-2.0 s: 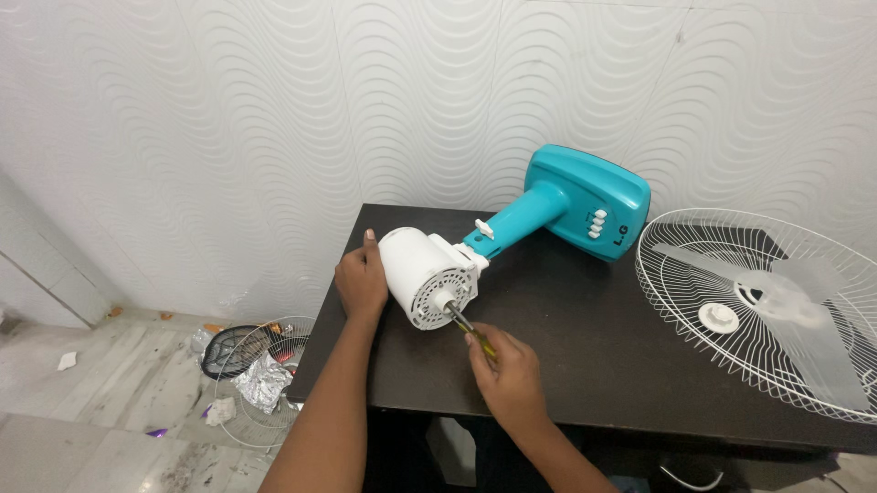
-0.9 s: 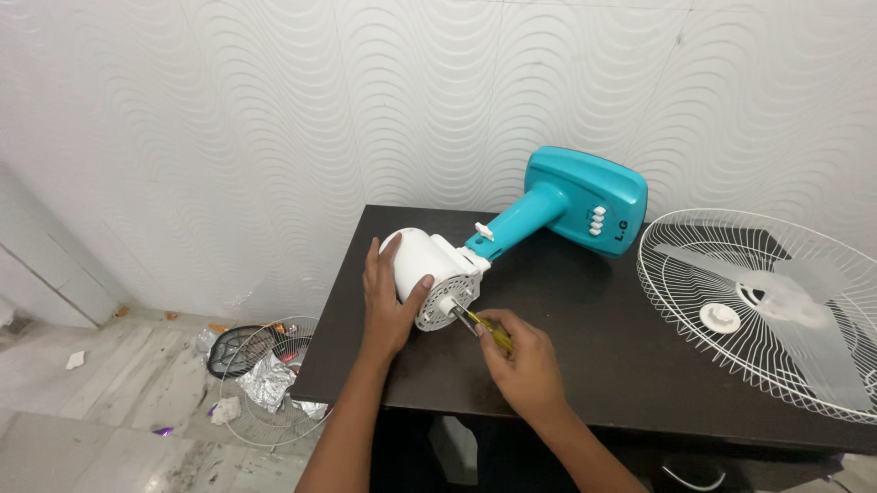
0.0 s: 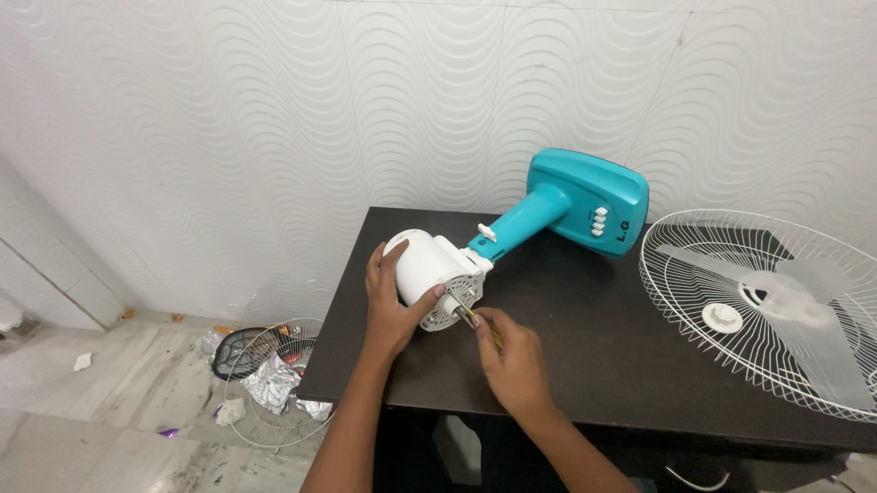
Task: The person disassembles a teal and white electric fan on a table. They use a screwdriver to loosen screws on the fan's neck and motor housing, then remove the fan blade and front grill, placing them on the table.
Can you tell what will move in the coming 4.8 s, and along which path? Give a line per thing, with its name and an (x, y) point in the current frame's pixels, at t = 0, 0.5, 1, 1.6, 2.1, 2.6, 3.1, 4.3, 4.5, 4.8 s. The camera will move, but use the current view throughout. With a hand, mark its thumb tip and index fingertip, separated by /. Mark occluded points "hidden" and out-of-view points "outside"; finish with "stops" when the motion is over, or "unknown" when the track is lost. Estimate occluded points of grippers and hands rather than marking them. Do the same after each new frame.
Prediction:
yellow-handled screwdriver: (484, 325) (480, 317) (496, 322) (496, 323) (496, 324) (496, 324) (495, 326) (592, 269) (535, 261) (499, 267)
left hand: (444, 290)/(403, 243) (443, 292)/(404, 242) (446, 294)/(403, 241) (446, 295)/(403, 242) (447, 296)/(404, 242) (447, 296)/(404, 242) (446, 297)/(405, 242) (395, 301)/(375, 238) (405, 287)/(391, 237) (472, 255)/(452, 233)
right hand: (476, 318)/(475, 315) (486, 308)/(472, 317) (493, 332)/(492, 316) (492, 329)/(492, 317) (491, 330)/(491, 320) (490, 330)/(491, 319) (486, 325)/(486, 325) (563, 257)/(582, 259) (522, 256)/(514, 241) (483, 262)/(477, 249)

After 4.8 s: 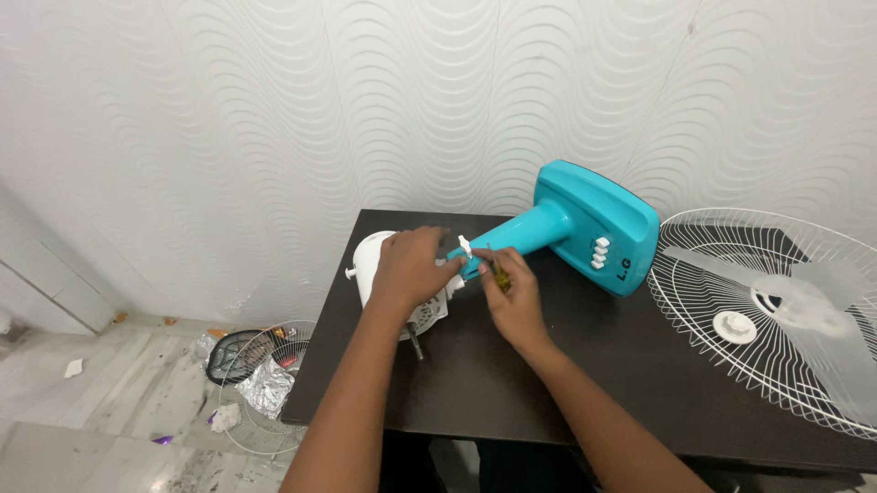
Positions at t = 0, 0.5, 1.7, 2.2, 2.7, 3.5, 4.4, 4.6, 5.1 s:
teal and white fan body: (504, 241) (505, 240) (510, 257) stops
yellow-handled screwdriver: (499, 271) (522, 282) (505, 248) (508, 241) (505, 239) (504, 240) (511, 242) (505, 244) (513, 241)
left hand: (469, 260)/(449, 236) (470, 278)/(456, 256) (452, 233)/(443, 243) (463, 273)/(475, 255) (463, 262)/(460, 255) (457, 278)/(464, 261) (457, 283)/(465, 270) (455, 267)/(454, 262) (450, 276)/(471, 259)
right hand: (482, 266)/(475, 253) (501, 269)/(501, 262) (493, 264)/(475, 251) (498, 258)/(483, 235) (497, 255)/(475, 235) (499, 257)/(475, 236) (500, 257)/(480, 237) (499, 263)/(478, 235) (502, 255)/(487, 235)

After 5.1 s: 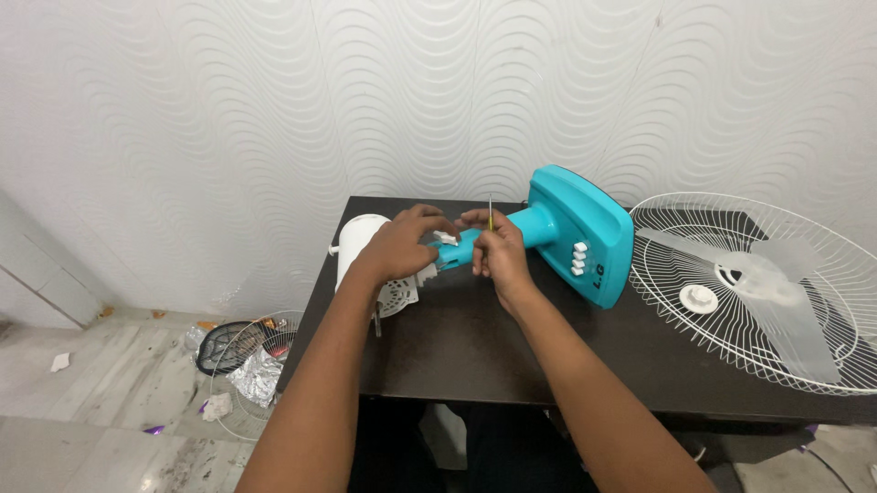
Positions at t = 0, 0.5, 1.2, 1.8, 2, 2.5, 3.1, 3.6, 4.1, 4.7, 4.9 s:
teal and white fan body: (488, 238) (486, 237) (484, 244) (487, 242) (487, 242) (482, 243) (490, 247) (492, 242) (505, 240) (521, 238) (519, 238)
yellow-handled screwdriver: (491, 225) (492, 234) (532, 292) (736, 322) (670, 324) (618, 296) (643, 211) (640, 206) (778, 284) (795, 298) (801, 303)
left hand: (431, 258)/(451, 242) (426, 230)/(427, 228) (440, 264)/(443, 258) (405, 228)/(397, 218) (385, 311)/(346, 238) (387, 321)/(365, 300) (376, 223)/(356, 233) (404, 285)/(353, 218) (422, 278)/(371, 214) (444, 284)/(381, 228) (443, 291)/(376, 237)
right hand: (480, 238)/(466, 219) (481, 237)/(465, 227) (524, 310)/(501, 290) (699, 307)/(698, 291) (623, 319)/(642, 282) (583, 286)/(607, 279) (596, 209)/(628, 187) (596, 201)/(627, 180) (737, 280)/(747, 281) (749, 334)/(800, 304) (755, 321)/(799, 294)

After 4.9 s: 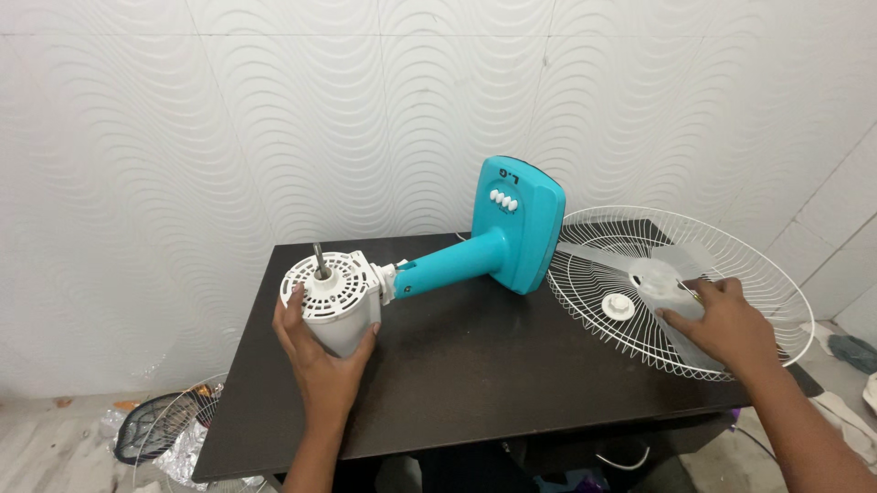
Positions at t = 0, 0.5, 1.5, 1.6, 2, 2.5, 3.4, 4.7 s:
yellow-handled screwdriver: (692, 293) (629, 299) (549, 335) (586, 316) hidden hidden (612, 360) hidden
round white blade cap: (618, 305) (614, 304) (497, 338) (489, 334) (480, 330) stops
translucent three-wing fan blade: (659, 281) (662, 279) (662, 279) (662, 279) (658, 279) (690, 243) (503, 348) (486, 340)
left hand: (373, 329)/(295, 284) (375, 327)/(344, 297) (503, 359)/(498, 315) (498, 355)/(490, 312) (489, 349)/(474, 310) (488, 353)/(474, 314) (403, 305)/(419, 297) (445, 323)/(439, 304)
right hand: (659, 314)/(690, 285) (611, 313)/(618, 288) (523, 334)/(521, 319) (564, 310)/(570, 302) (644, 324)/(696, 291) (665, 277)/(713, 246) (587, 397)/(549, 342) (621, 357)/(639, 351)

